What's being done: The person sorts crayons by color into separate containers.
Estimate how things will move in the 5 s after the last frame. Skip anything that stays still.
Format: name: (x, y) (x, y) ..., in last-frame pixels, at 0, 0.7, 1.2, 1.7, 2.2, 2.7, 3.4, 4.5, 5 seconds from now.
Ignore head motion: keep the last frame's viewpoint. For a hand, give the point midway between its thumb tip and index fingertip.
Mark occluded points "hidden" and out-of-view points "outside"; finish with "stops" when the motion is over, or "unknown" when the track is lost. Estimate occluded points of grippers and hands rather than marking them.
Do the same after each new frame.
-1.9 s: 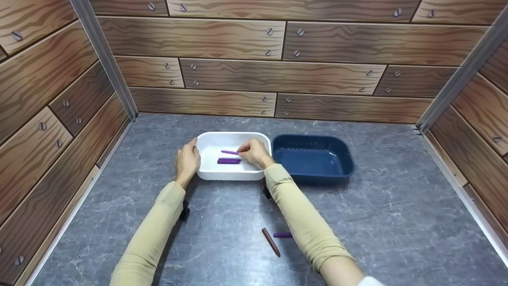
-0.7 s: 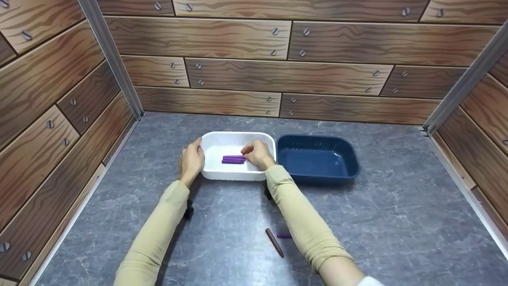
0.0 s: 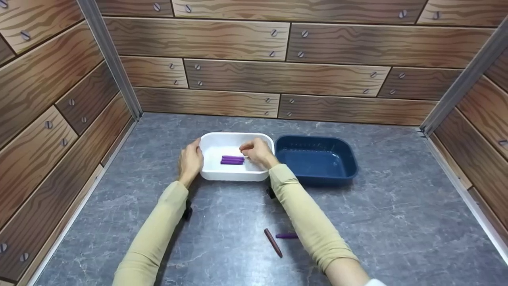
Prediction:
purple crayon: (288, 236) (288, 236) (288, 236) (288, 236) (288, 236) (288, 236) (288, 236) (290, 236) (286, 224)
right hand: (250, 155) (249, 159) (262, 165) (271, 177) (280, 188) (292, 196) (301, 219) (304, 236) (302, 226)

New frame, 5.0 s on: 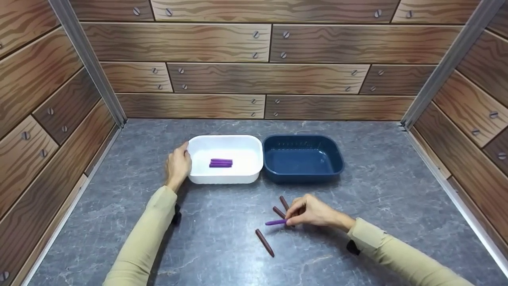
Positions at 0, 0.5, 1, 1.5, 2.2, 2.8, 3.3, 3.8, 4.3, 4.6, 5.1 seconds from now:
purple crayon: (277, 222) (274, 208) (264, 191) (253, 179) (244, 164) (234, 160) (228, 154) (223, 150) (223, 153) (223, 154) (225, 157)
right hand: (293, 224) (289, 209) (280, 194) (269, 183) (260, 171) (250, 167) (244, 161) (239, 157) (239, 158) stops

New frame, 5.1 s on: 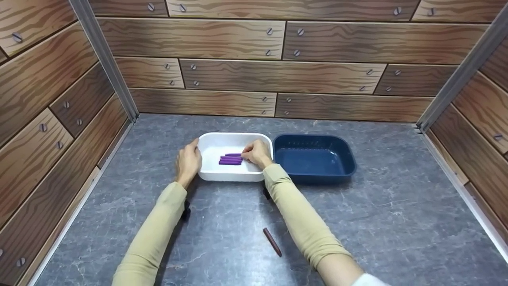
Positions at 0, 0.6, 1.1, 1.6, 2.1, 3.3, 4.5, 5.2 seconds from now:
left hand: (207, 146) (207, 146) (207, 146) (207, 146) (207, 146) (246, 153) (273, 199) (274, 228)
right hand: (251, 159) (251, 157) (250, 153) (254, 155) (269, 156) (346, 148) (353, 149) (353, 149)

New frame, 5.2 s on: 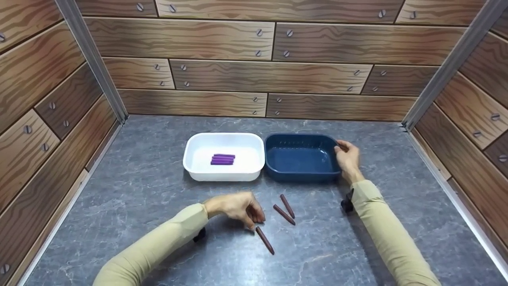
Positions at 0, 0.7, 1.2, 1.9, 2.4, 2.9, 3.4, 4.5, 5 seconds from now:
brown crayon: (265, 240) (264, 241) (268, 234) (278, 209) (286, 191) (291, 170) (294, 158) (309, 154) (305, 159)
left hand: (267, 227) (268, 233) (269, 228) (276, 208) (283, 192) (288, 174) (293, 163) (308, 159) (304, 163)

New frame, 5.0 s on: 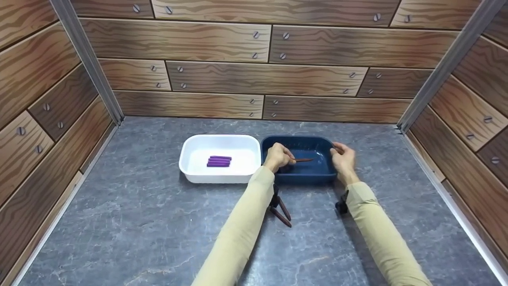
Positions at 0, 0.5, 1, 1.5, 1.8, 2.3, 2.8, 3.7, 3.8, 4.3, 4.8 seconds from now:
left hand: (300, 165) (299, 169) (298, 169) (302, 166) (301, 160) (301, 168) (294, 183) (287, 202) stops

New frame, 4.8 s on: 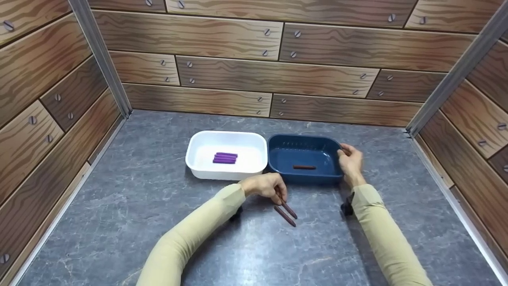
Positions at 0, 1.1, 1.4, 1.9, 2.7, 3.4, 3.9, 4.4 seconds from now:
brown crayon: (288, 208) (297, 192) (299, 189) (304, 170) (310, 150) (313, 149) (307, 158) (304, 162)
left hand: (289, 205) (295, 194) (297, 191) (303, 174) (308, 157) (311, 155) (306, 162) (304, 166)

